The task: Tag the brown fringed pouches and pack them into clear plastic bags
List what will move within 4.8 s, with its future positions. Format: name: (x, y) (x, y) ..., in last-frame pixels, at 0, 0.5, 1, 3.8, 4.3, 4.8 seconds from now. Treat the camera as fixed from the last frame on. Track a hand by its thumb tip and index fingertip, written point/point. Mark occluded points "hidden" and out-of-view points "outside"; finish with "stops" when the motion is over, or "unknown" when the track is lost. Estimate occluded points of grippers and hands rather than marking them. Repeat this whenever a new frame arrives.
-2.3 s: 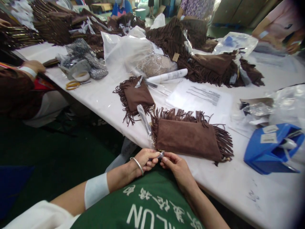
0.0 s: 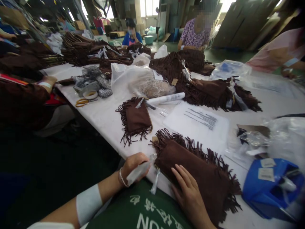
brown fringed pouch: (193, 173) (194, 177) (195, 178) hidden hidden (189, 178)
left hand: (147, 167)/(147, 165) (143, 195)/(155, 196) (151, 198)/(157, 194) unknown
right hand: (177, 185)/(174, 171) (180, 183)/(173, 171) (158, 174)/(162, 157) unknown

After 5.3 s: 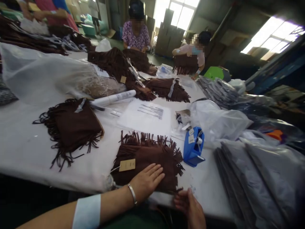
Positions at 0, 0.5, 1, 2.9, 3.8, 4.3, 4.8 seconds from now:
brown fringed pouch: (149, 165) (158, 167) (143, 162) (139, 150) (150, 154) (147, 155) (141, 162)
left hand: (157, 182)/(165, 175) (147, 185)/(165, 175) (141, 178)/(144, 184) (131, 186)/(142, 177) (148, 145)/(151, 145) (155, 163)/(160, 156) (143, 139)/(142, 141)
right hand: (187, 188)/(177, 193) (196, 163)/(176, 153) (151, 177)/(153, 159) (183, 146)/(172, 147) (159, 149)/(153, 145) (177, 160)/(168, 152) (148, 170)/(145, 156)

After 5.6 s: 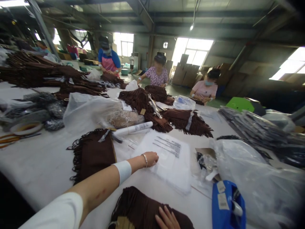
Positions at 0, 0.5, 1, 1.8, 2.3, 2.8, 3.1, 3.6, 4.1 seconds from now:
brown fringed pouch: (149, 215) (149, 215) (149, 215) (149, 215) (149, 215) (149, 215) (149, 215) (149, 215) outside
large clear plastic bag: (164, 156) (164, 156) (164, 157) (164, 154) (166, 154) (167, 160) (165, 160) (169, 165) (163, 169)
left hand: (155, 165)/(156, 163) (157, 164)/(155, 161) (154, 168)/(154, 165) (155, 165)/(152, 165) (164, 167)/(162, 168) (164, 150)/(164, 150) (162, 176)/(160, 174) (148, 172)/(149, 172) (135, 184)/(137, 184)

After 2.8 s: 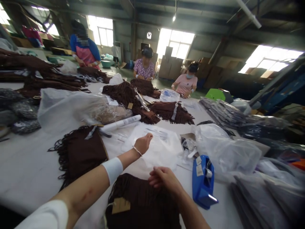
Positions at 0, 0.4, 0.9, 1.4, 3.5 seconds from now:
brown fringed pouch: (143, 204) (143, 204) (143, 204) (146, 209) (153, 187)
large clear plastic bag: (155, 146) (153, 146) (158, 150) (153, 154) (153, 193)
left hand: (152, 138)/(152, 138) (151, 159)/(149, 158) (139, 159)/(140, 159) (128, 170)/(130, 171) (105, 198)/(105, 200)
right hand: (155, 165)/(152, 171) (175, 164)/(170, 159) (183, 178)/(184, 167) (180, 193)/(176, 193) (213, 226)/(203, 209)

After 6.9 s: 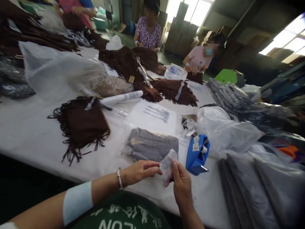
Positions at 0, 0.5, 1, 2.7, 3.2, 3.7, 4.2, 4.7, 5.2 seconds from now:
brown fringed pouch: (152, 146) (152, 146) (152, 146) (152, 146) (152, 146) (152, 146) (152, 146) (148, 158) (160, 156)
large clear plastic bag: (150, 154) (150, 154) (151, 160) (153, 166) (151, 166) (151, 165) (152, 160) (143, 160) (144, 164)
small translucent printed packet: (168, 165) (168, 165) (170, 181) hidden (163, 162) stops
left hand: (158, 170)/(162, 169) (159, 170)/(159, 169) (139, 176)/(137, 179) (108, 181)/(130, 174) (105, 188)/(125, 184) (109, 178)/(129, 177) (115, 176)/(122, 172) (117, 150)/(116, 149) (135, 182)/(142, 171)
right hand: (174, 164)/(168, 161) (170, 167)/(166, 166) (169, 171)/(164, 173) unknown

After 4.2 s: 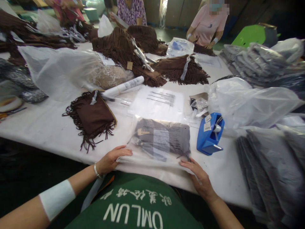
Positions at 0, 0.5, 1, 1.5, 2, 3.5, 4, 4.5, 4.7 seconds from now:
brown fringed pouch: (161, 139) (152, 141) (160, 136) stops
large clear plastic bag: (160, 144) (151, 144) (153, 147) (154, 141) (152, 143) hidden hidden (152, 143) (152, 146)
left hand: (124, 159)/(131, 156) (124, 137)/(122, 136) (143, 163)/(148, 154) (139, 154)/(140, 154) (147, 167)/(157, 157) unknown
right hand: (188, 173)/(181, 165) (177, 153)/(178, 159) (181, 180)/(176, 175) (184, 175)/(179, 160) (166, 174)/(170, 157) unknown

